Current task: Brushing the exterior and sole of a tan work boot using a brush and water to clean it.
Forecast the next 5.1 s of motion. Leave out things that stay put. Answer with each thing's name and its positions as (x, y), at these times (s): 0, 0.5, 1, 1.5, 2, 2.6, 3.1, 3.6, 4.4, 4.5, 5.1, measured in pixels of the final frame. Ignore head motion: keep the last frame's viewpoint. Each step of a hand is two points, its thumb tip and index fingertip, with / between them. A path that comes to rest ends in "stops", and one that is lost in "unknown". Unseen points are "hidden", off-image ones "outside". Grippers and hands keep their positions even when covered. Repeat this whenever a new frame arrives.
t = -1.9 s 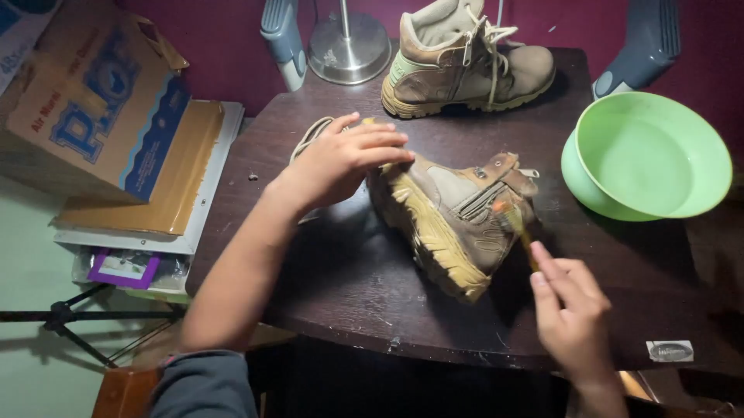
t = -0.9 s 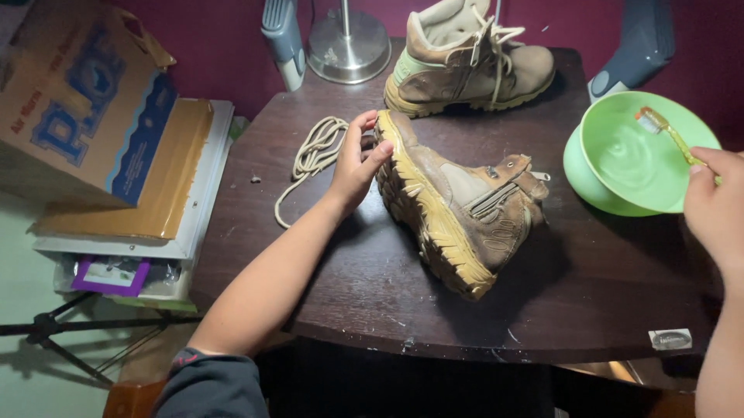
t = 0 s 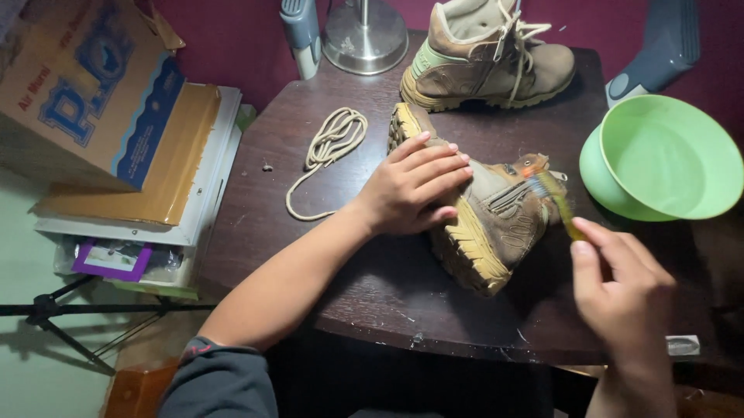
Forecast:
yellow toothbrush with orange tip: (564, 211) (602, 224) (580, 217) (550, 199) (563, 186) (580, 213) (665, 202) (637, 198) (535, 218) (567, 190) (586, 173)
left hand: (459, 214)/(471, 172) (434, 259)/(454, 185) (453, 275)/(485, 174) (455, 269)/(469, 165) (458, 269)/(469, 166) (450, 280)/(479, 178) (454, 250)/(473, 164) (466, 249)/(477, 160) (470, 244)/(471, 161) stops
right hand: (584, 241)/(576, 222) (624, 264)/(617, 246) (600, 258)/(594, 240) (577, 229)/(568, 206) (585, 212)/(573, 189) (615, 253)/(605, 235) (684, 250)/(692, 225) (656, 243)/(660, 223) (568, 253)/(555, 232) (595, 216)/(583, 198) (615, 201)/(600, 184)

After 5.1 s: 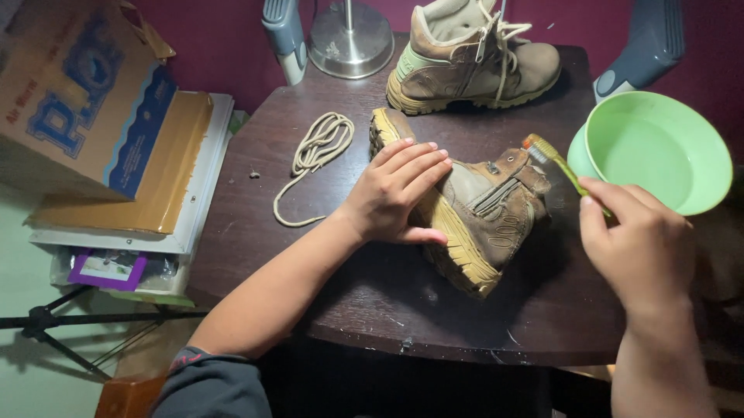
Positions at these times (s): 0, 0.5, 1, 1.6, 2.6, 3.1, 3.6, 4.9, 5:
yellow toothbrush with orange tip: (567, 172) (549, 208) (548, 221) (556, 235) (533, 212) (661, 153) (671, 176) (493, 274) (523, 247)
left hand: (450, 246)/(450, 163) (451, 246)/(449, 164) (452, 243)/(450, 162) (437, 256)/(457, 170) (448, 239)/(453, 161) stops
right hand: (596, 199)/(581, 182) (584, 240)/(570, 222) (579, 254)/(567, 238) (581, 268)/(575, 253) (557, 248)/(549, 232) (692, 182)/(674, 164) (702, 207)/(695, 188) (532, 307)/(519, 283) (559, 281)/(548, 264)

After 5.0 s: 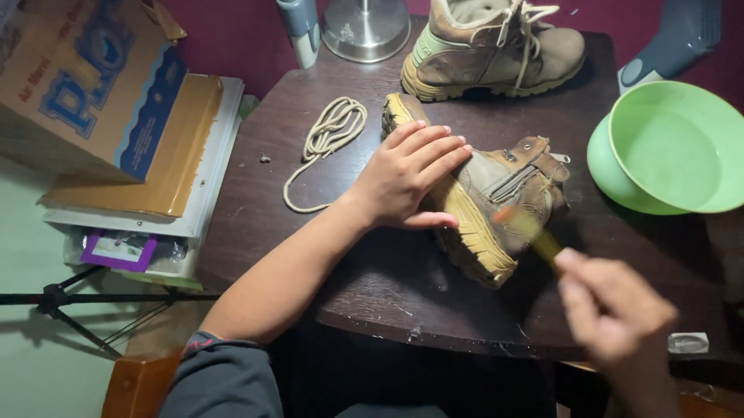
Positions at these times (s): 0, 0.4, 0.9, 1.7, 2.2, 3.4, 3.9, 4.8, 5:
yellow toothbrush with orange tip: (539, 239) (538, 230) (558, 209) (544, 217) (549, 213) (523, 226) (548, 223) (534, 258) (544, 239)
right hand: (575, 276)/(565, 257) (561, 267)/(554, 247) (579, 246)/(572, 226) (572, 255)/(563, 233) (577, 256)/(568, 228) (553, 270)/(533, 231) (571, 265)/(563, 240) (560, 283)/(554, 269) (565, 274)/(558, 257)

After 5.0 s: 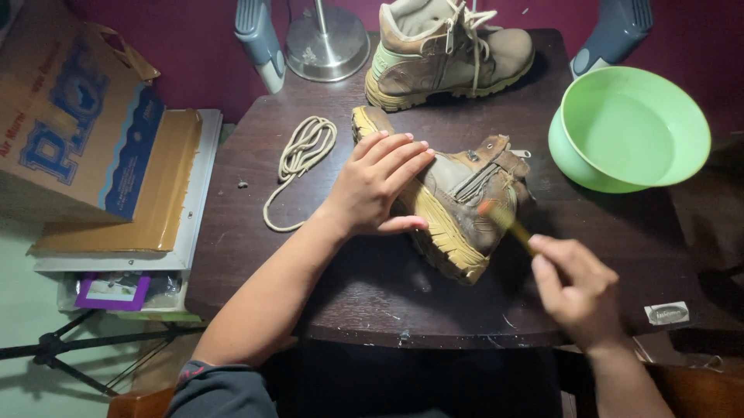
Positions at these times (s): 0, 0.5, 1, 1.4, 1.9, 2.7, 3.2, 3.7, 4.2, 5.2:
yellow toothbrush with orange tip: (515, 229) (515, 229) (529, 219) (464, 289) (494, 255) (469, 271) (486, 251) (517, 214) (549, 190) (503, 210)
right hand: (539, 260)/(530, 245) (537, 259)/(530, 244) (551, 250)/(545, 236) (509, 313)/(496, 293) (518, 287)/(510, 269) (511, 298)/(496, 277) (521, 286)/(506, 262) (543, 250)/(532, 229) (576, 225)/(565, 205) (536, 252)/(519, 222)

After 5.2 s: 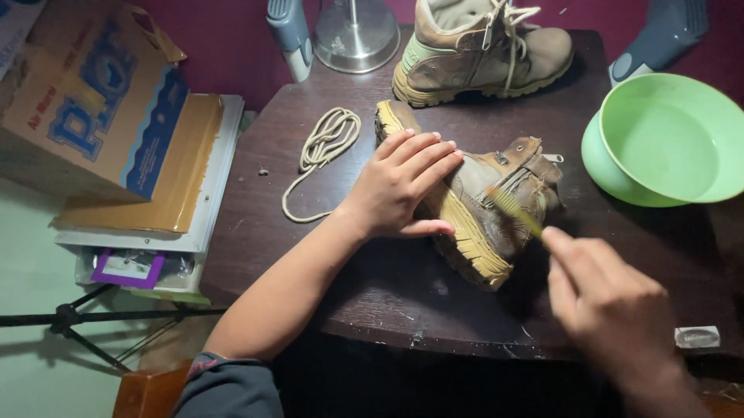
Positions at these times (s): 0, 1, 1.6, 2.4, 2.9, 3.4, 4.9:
yellow toothbrush with orange tip: (527, 218) (553, 185) (552, 183) (549, 203) (551, 207) (552, 202) (505, 261)
tan work boot without laces: (474, 200) (471, 195) (473, 194) (472, 195) (476, 194) (476, 194) (461, 180)
left hand: (456, 235)/(459, 155) (458, 229)/(457, 151) (457, 230)/(458, 151) (462, 237)/(464, 157) (455, 74)/(487, 127) (491, 259)/(485, 175) (432, 274)/(472, 171)
right hand: (558, 265)/(544, 233) (580, 218)/(568, 193) (579, 216)/(567, 194) (572, 236)/(565, 218) (570, 236)/(564, 219) (574, 230)/(566, 213) (535, 286)/(521, 269)

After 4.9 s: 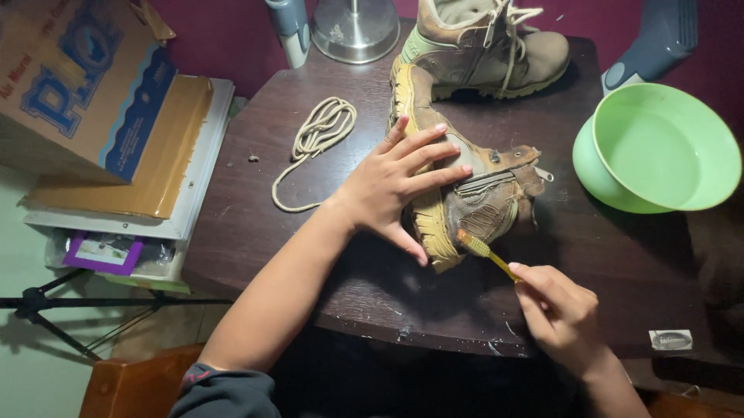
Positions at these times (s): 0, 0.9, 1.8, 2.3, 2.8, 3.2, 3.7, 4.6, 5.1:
yellow toothbrush with orange tip: (496, 260) (546, 201) (505, 259) (511, 234) (543, 201) (530, 229) (510, 236) (520, 230) (491, 261)
left hand: (425, 270)/(470, 169) (438, 264)/(466, 168) (441, 259)/(458, 164) stops
right hand: (524, 286)/(512, 269) (564, 236)/(559, 220) (530, 285)/(522, 267) (533, 265)/(525, 248) (559, 232)/(557, 213) (546, 241)/(546, 236) (525, 248)/(525, 242) (536, 252)/(539, 241) (519, 276)/(515, 266)

